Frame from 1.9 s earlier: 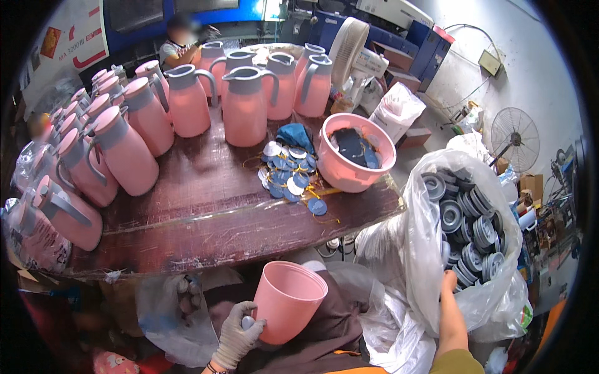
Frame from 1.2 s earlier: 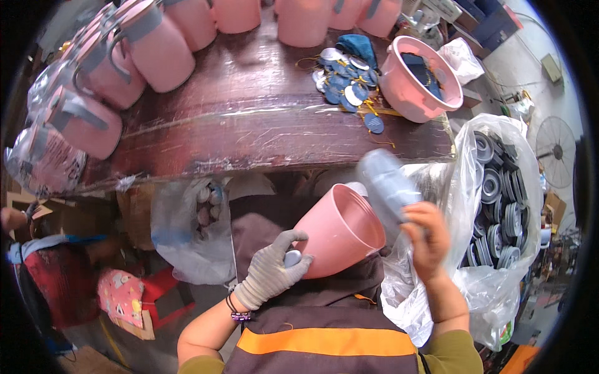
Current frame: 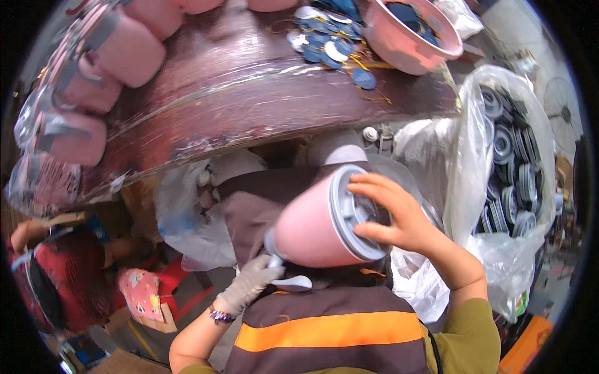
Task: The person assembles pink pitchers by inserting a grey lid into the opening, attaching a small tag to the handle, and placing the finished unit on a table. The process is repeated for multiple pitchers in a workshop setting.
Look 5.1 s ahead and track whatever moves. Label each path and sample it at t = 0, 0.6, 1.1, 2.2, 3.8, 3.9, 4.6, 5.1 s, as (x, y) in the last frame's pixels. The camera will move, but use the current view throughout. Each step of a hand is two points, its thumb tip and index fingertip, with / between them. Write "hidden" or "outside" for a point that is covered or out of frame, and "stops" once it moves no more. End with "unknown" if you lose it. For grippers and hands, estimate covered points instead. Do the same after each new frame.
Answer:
pink pitcher with grey handle: (314, 227) (309, 222) (335, 212) (295, 248) (281, 219) (281, 216) (283, 198) (263, 209)
pink lid with grey lever: hidden hidden hidden (332, 245) (326, 172) (325, 162) (263, 134) (245, 140)
round blue tag with gold string: (364, 79) (364, 79) (364, 79) (364, 79) (364, 79) (364, 79) (320, 178) (271, 203)
left hand: (279, 268)/(278, 264) (256, 244)/(257, 223) (292, 241)/(294, 215) (305, 186)/(301, 176) (343, 230)/(342, 227) (343, 228)/(343, 227) (294, 205)/(282, 181) (268, 208)/(260, 196)
right hand: (361, 230)/(355, 197) (373, 210)/(376, 204) (376, 200)/(374, 199) (340, 288)/(315, 282) (343, 197)/(320, 144) (344, 194)/(321, 142) (335, 181)/(329, 173) (350, 205)/(331, 196)

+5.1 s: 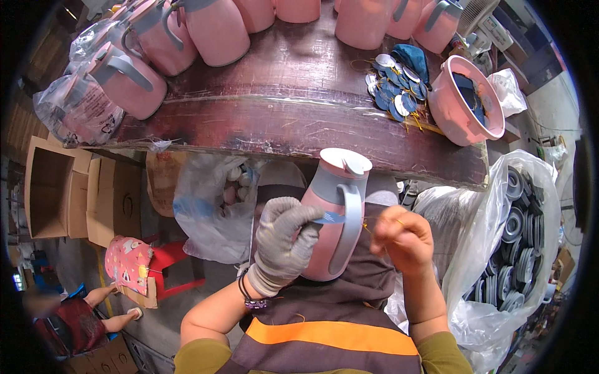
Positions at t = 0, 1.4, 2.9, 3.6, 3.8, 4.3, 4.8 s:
pink pitcher with grey handle: (332, 220) (327, 227) (171, 63) stops
pink pitcher with grey handle: (363, 22) (363, 22) (304, 107) (355, 229) (363, 235) (343, 240) (348, 239)
round grey base cap: hidden hidden hidden (501, 204) (489, 195) (388, 213) (381, 199)
pink lid with grey lever: (345, 161) (336, 173) (138, 26) stops
round blue tag with gold string: (328, 218) (383, 191) hidden hidden hidden hidden hidden
left hand: (316, 222)/(316, 209) (331, 282)/(332, 272) (278, 135)/(267, 110) (314, 222)/(313, 221) (327, 234)/(323, 233) (319, 243)/(314, 236) (326, 252)/(318, 247)
right hand: (385, 239)/(378, 226) (397, 191)/(392, 173) (382, 121)/(369, 128) (504, 213)/(509, 216) (508, 208)/(512, 193) (380, 264)/(381, 232) (376, 238)/(379, 211)

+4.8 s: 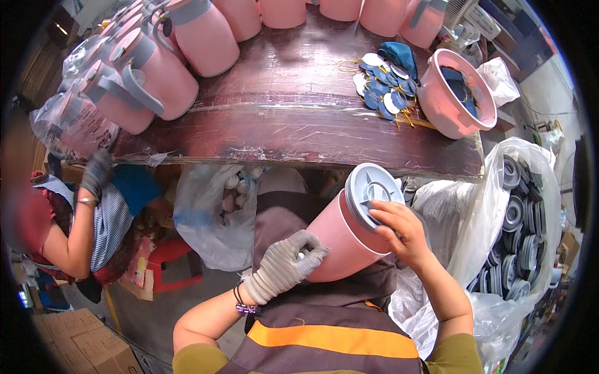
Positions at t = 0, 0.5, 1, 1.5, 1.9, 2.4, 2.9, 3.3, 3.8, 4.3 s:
pink pitcher with grey handle: (344, 239) (347, 242) (335, 247) (339, 256) (342, 237) (337, 241) (354, 236) (355, 236) (342, 233) (310, 257)
round grey base cap: (374, 197) (380, 197) (371, 235) (380, 243) hidden hidden hidden hidden hidden hidden
pink lid with grey lever: hidden hidden hidden hidden hidden hidden hidden hidden (391, 224) (364, 266)
left hand: (323, 253)/(315, 249) (326, 262)/(318, 260) (312, 241)/(307, 240) (304, 295)/(297, 296) (273, 243)/(264, 230) (310, 249)/(312, 233) (328, 248)/(332, 227) (336, 248)/(338, 228) (349, 263)/(351, 240) (322, 221)/(318, 210)
right hand: (373, 237)/(374, 209) (377, 230)/(378, 205) (376, 277)/(371, 258) (391, 269)/(377, 246) (394, 231)/(384, 236) (370, 251)/(372, 249) (370, 248)/(372, 243) (394, 248)/(398, 242) (382, 251)/(402, 219) (356, 285)/(364, 267)

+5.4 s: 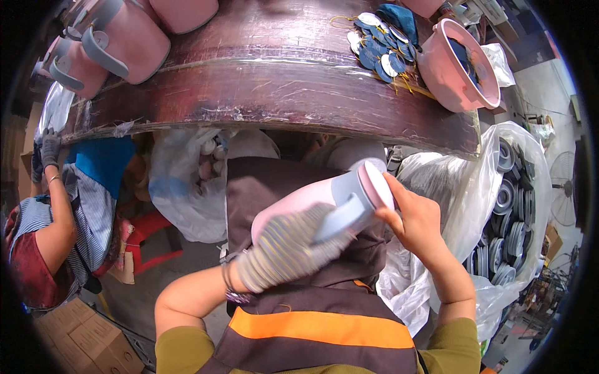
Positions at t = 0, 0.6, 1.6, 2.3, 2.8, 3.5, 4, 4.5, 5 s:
pink pitcher with grey handle: (316, 210) (306, 237) (306, 187) (306, 189) (307, 193) (312, 202) (290, 216) (172, 48) (121, 42)
pink lid with grey lever: (376, 186) (398, 249) (320, 109) (314, 121) (317, 124) (336, 145) (257, 125) outside (88, 16)
round blue tag with gold string: hidden hidden (390, 52) (362, 108) (309, 203) (404, 135) (341, 220) (175, 29) (84, 56)
left hand: (344, 240)/(335, 212) (307, 240)/(306, 224) (331, 194)/(336, 195) (299, 197)/(298, 188) (290, 213)/(291, 198) (308, 251)/(310, 241) (292, 258)/(299, 234) (174, 97)/(178, 80) (233, 98)/(222, 79)
right hand: (371, 219)/(389, 175) (356, 293)/(332, 236) (385, 57)/(389, 53) (321, 202)/(320, 196) (327, 212)/(316, 178) (407, 132)/(406, 123) (352, 208)/(348, 200) (350, 210)/(344, 204) (349, 180)/(345, 174)

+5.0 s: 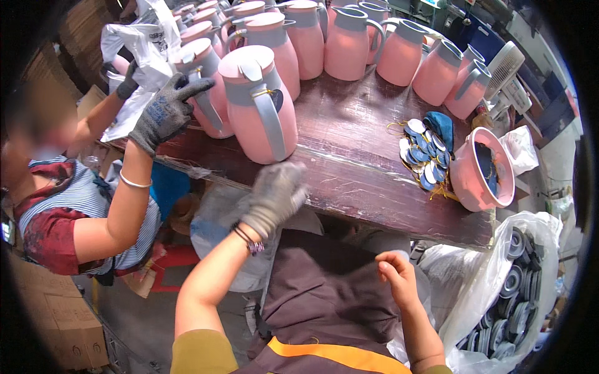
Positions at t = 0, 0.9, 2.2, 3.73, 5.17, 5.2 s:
pink pitcher with grey handle: (348, 46) (324, 47) (363, 303) (349, 253) (382, 264) (377, 263)
round grey base cap: hidden hidden hidden (413, 282) (421, 268) (417, 268)
left hand: (303, 183)/(299, 165) (265, 155)/(261, 149) (378, 255)/(350, 247) (276, 214)/(287, 212) (301, 252)/(307, 226) (302, 251)/(308, 225)
right hand: (380, 265)/(378, 260) (370, 55)/(372, 58) (459, 324)/(460, 325) (424, 289)/(418, 286) (427, 268)/(413, 249) (421, 268)/(409, 252)

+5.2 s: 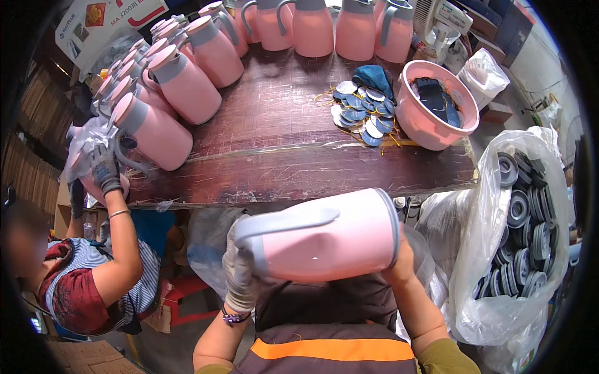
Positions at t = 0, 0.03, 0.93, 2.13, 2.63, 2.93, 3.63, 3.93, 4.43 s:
pink pitcher with grey handle: (320, 238) (317, 239) (314, 241) (329, 263) (327, 265) (325, 266) (319, 275) (313, 282) (312, 272)
round grey base cap: (390, 229) (387, 231) (392, 248) hidden hidden hidden hidden hidden hidden
pink lid with grey lever: hidden hidden hidden hidden hidden hidden (371, 269) (360, 276) (357, 264)
left hand: (240, 247)/(248, 221) (241, 245)/(248, 220) (204, 230)/(252, 213) (309, 258)/(311, 238) (303, 261)/(305, 242) (304, 268)/(303, 249) (335, 309)/(335, 287) (324, 288)/(328, 263) (311, 287)/(310, 271)
right hand: (394, 228)/(377, 212) (389, 230)/(374, 216) (374, 244)/(377, 228) (388, 304)/(393, 304) (389, 295)/(389, 294) (398, 285)/(403, 283) (361, 298)/(361, 256) (352, 299)/(341, 272) (381, 288)/(363, 242)

